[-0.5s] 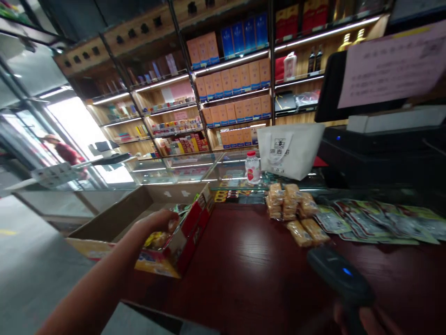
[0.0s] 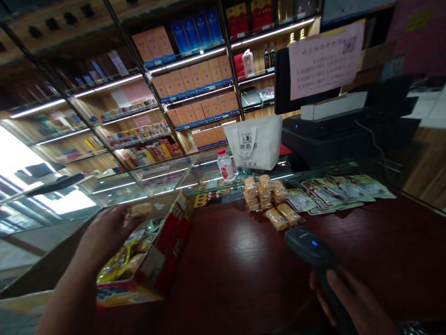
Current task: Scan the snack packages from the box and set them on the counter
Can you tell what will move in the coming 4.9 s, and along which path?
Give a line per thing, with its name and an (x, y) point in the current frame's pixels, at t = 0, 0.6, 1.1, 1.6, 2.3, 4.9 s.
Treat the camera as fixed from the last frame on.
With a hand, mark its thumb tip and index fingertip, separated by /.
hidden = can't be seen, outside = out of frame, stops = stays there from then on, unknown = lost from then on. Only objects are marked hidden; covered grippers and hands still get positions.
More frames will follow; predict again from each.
black handheld barcode scanner: (316, 259) (310, 260) (309, 252) (303, 262) (303, 275) hidden
clear-wrapped golden pastry: (140, 211) (252, 229) (267, 239) (253, 234) (252, 229) (260, 225)
left hand: (147, 219)/(141, 215) (244, 233)/(239, 230) (266, 244)/(269, 240) (256, 238)/(251, 229) (250, 235)/(241, 225) (135, 261)/(137, 248)
right hand: (329, 269)/(314, 286) (321, 268)/(307, 285) (317, 261)/(309, 276) (313, 270)/(303, 287) (314, 288)/(302, 301) unknown

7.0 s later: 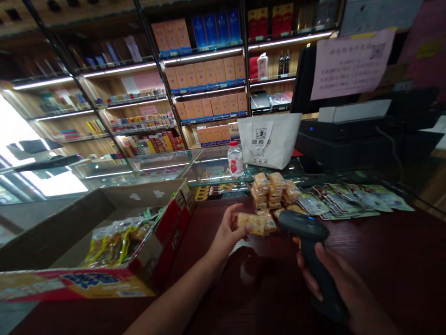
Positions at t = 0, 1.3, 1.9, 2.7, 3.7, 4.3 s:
black handheld barcode scanner: (309, 242) (300, 236) (291, 254) (297, 255) (322, 266) (336, 264)
clear-wrapped golden pastry: (252, 223) (247, 219) (243, 215) (245, 215) (249, 216) (270, 211)
left hand: (253, 228)/(243, 214) (239, 220)/(238, 217) (234, 215)/(232, 213) (235, 215)/(233, 212) (241, 216)/(236, 211) (285, 203)/(276, 207)
right hand: (313, 244)/(296, 247) (292, 239)/(289, 249) (294, 266)/(291, 280) (299, 268)/(292, 279) (336, 282)/(323, 304) (348, 267)/(328, 288)

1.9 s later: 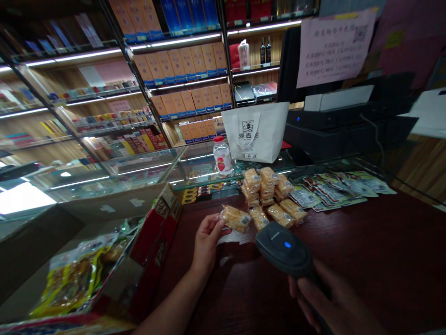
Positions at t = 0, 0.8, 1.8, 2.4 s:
black handheld barcode scanner: (290, 259) (297, 261) (325, 271) (336, 262)
clear-wrapped golden pastry: (235, 219) (237, 218) (241, 219) (263, 211)
left hand: (225, 221)/(222, 217) (226, 220)/(224, 216) (232, 221)/(227, 215) (278, 200)/(269, 205)
right hand: (295, 275)/(293, 287) (302, 280)/(294, 286) (344, 293)/(329, 313) (349, 266)/(330, 288)

